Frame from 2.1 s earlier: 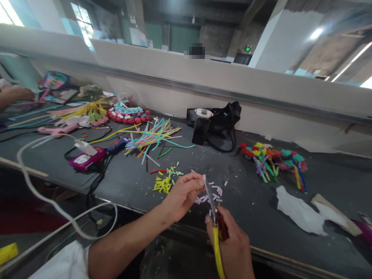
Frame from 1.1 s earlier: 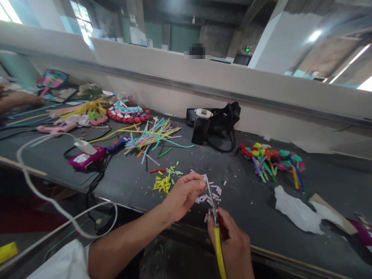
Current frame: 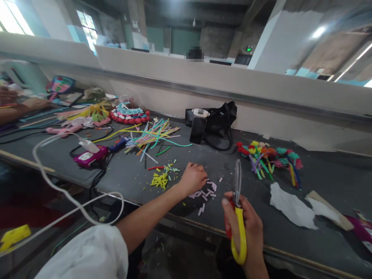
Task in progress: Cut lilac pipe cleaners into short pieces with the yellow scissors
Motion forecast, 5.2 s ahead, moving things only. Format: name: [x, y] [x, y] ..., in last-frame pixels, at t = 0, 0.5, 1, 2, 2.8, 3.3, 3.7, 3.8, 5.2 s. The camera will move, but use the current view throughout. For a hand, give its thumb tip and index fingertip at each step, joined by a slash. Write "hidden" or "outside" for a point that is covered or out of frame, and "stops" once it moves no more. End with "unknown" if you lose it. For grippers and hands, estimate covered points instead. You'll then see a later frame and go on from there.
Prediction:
yellow and red handled scissors: hidden [233, 202] [228, 199] [227, 204] [207, 211] [207, 212] [207, 212] [208, 212] [220, 212]
short lilac pipe cleaner piece: hidden [211, 183] [211, 195] [211, 195] [196, 170] [196, 171] [196, 171] [196, 170] [203, 180]
left hand: [207, 179]/[205, 181] [209, 183]/[209, 184] [210, 200]/[209, 202] [212, 202]/[209, 206] [196, 175]/[195, 176] [196, 176]/[195, 177] [196, 176]/[195, 178] [197, 175]/[195, 178] [203, 185]/[202, 186]

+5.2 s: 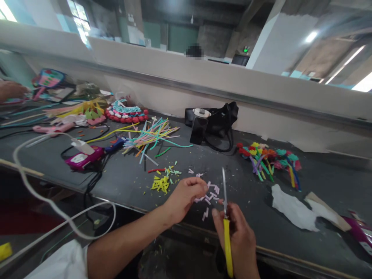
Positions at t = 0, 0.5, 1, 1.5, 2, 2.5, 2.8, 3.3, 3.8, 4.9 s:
yellow and red handled scissors: [226, 218] [211, 220] [211, 220] [211, 221] [211, 222] [210, 221] [212, 222] [234, 215] [242, 216] [212, 220]
short lilac pipe cleaner piece: [209, 184] [201, 175] [201, 176] [202, 176] [201, 176] [201, 176] [203, 177] [215, 205] [218, 210] [203, 176]
left hand: [209, 190]/[208, 191] [202, 181]/[200, 182] [203, 181]/[200, 182] [202, 182]/[201, 182] [203, 182]/[201, 182] [203, 182]/[201, 183] [204, 183]/[202, 184] [213, 204]/[215, 208] [217, 211]/[217, 215] [203, 182]/[202, 182]
right hand: [216, 212]/[219, 206] [206, 215]/[209, 207] [206, 215]/[208, 209] [207, 216]/[208, 210] [207, 216]/[208, 210] [206, 215]/[206, 215] [206, 216]/[205, 217] [218, 209]/[224, 199] [223, 207]/[229, 198] [209, 214]/[212, 208]

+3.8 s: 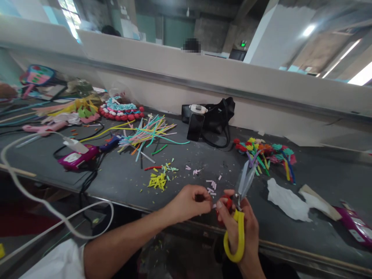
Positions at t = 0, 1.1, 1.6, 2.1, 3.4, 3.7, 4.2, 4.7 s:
yellow and red handled scissors: [238, 210] [208, 216] [208, 216] [218, 216] hidden [212, 214] stops
short lilac pipe cleaner piece: [214, 205] [198, 173] [199, 174] [199, 172] hidden hidden hidden hidden
short lilac pipe cleaner piece: hidden hidden hidden hidden [215, 175] [203, 168] [203, 171] [204, 171]
left hand: [213, 206]/[213, 210] [199, 178]/[197, 179] [200, 179]/[198, 180] [199, 175]/[198, 180] [212, 177]/[211, 180] [203, 172]/[201, 174] [203, 174]/[202, 177] [203, 175]/[202, 178]
right hand: [219, 202]/[225, 193] [206, 210]/[208, 204] [207, 211]/[207, 206] [208, 210]/[209, 210] unknown

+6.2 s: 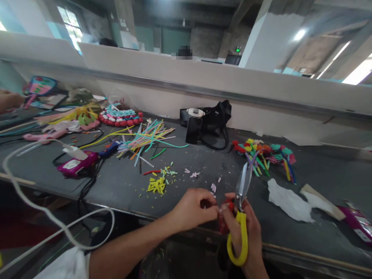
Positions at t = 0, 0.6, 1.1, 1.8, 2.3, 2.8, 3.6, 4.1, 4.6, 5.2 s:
yellow and red handled scissors: [239, 212] [238, 214] [215, 221] [216, 222] [223, 218] [231, 218] [244, 219] [221, 222] [213, 222] [214, 222]
short lilac pipe cleaner piece: [220, 209] [217, 204] [203, 176] [203, 178] [203, 178] [209, 192] [219, 217] [205, 178] stops
left hand: [217, 210]/[215, 214] [216, 207]/[214, 207] [204, 183]/[203, 184] [204, 184]/[202, 185] [204, 182]/[201, 185] [210, 201]/[210, 204] [218, 217]/[218, 219] [205, 184]/[204, 184] stops
right hand: [223, 204]/[227, 198] [223, 206]/[225, 200] [208, 217]/[210, 212] [212, 218]/[212, 211] [213, 211]/[213, 210] unknown

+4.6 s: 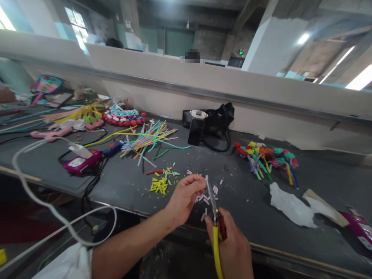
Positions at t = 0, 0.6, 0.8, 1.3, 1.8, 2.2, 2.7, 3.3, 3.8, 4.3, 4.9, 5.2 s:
yellow and red handled scissors: [216, 224] [216, 223] [217, 223] [218, 225] [239, 221] [252, 215] [251, 212] [236, 206] [230, 210] [219, 223] stops
short lilac pipe cleaner piece: [206, 178] [207, 179] [207, 179] [208, 178] [199, 175] hidden hidden hidden hidden hidden hidden hidden
short lilac pipe cleaner piece: hidden hidden hidden hidden hidden hidden hidden [221, 207] [217, 203] [206, 176] stops
left hand: [207, 185]/[205, 185] [207, 184]/[205, 186] [208, 184]/[206, 187] [209, 185]/[206, 188] [197, 176]/[197, 178] [213, 187]/[211, 187] [216, 187]/[215, 187] [219, 213]/[220, 215] [214, 215]/[216, 216] [206, 182]/[204, 182] [207, 184]/[204, 184] [209, 185]/[207, 185]
right hand: [209, 219]/[214, 213] [210, 218]/[214, 211] [210, 219]/[214, 213] [212, 220]/[214, 215] [227, 211]/[226, 214] [240, 206]/[236, 206] [239, 203]/[235, 202] [224, 200]/[226, 195] [221, 204]/[223, 197] [210, 219]/[215, 212] stops

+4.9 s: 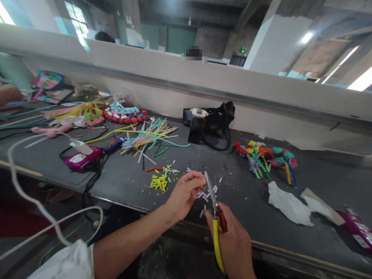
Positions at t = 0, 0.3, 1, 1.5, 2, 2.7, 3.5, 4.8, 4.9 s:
yellow and red handled scissors: [216, 218] [217, 219] [216, 221] [220, 217] [239, 210] [238, 212] [214, 221] [218, 219] [219, 219]
short lilac pipe cleaner piece: [205, 174] [207, 175] [207, 176] [207, 178] [211, 189] [217, 204] [205, 176] stops
left hand: [206, 181]/[203, 182] [208, 182]/[206, 183] [208, 183]/[205, 183] [207, 182]/[205, 184] [216, 207]/[214, 210] [219, 208]/[215, 209] [206, 182]/[203, 182] [204, 180]/[203, 182] [204, 180]/[202, 182]
right hand: [209, 214]/[214, 207] [210, 214]/[214, 208] [209, 215]/[211, 212] [210, 211]/[211, 212] [223, 203]/[228, 196] [224, 205]/[229, 197] [209, 215]/[212, 208] [210, 213]/[211, 214] [212, 212]/[214, 210]

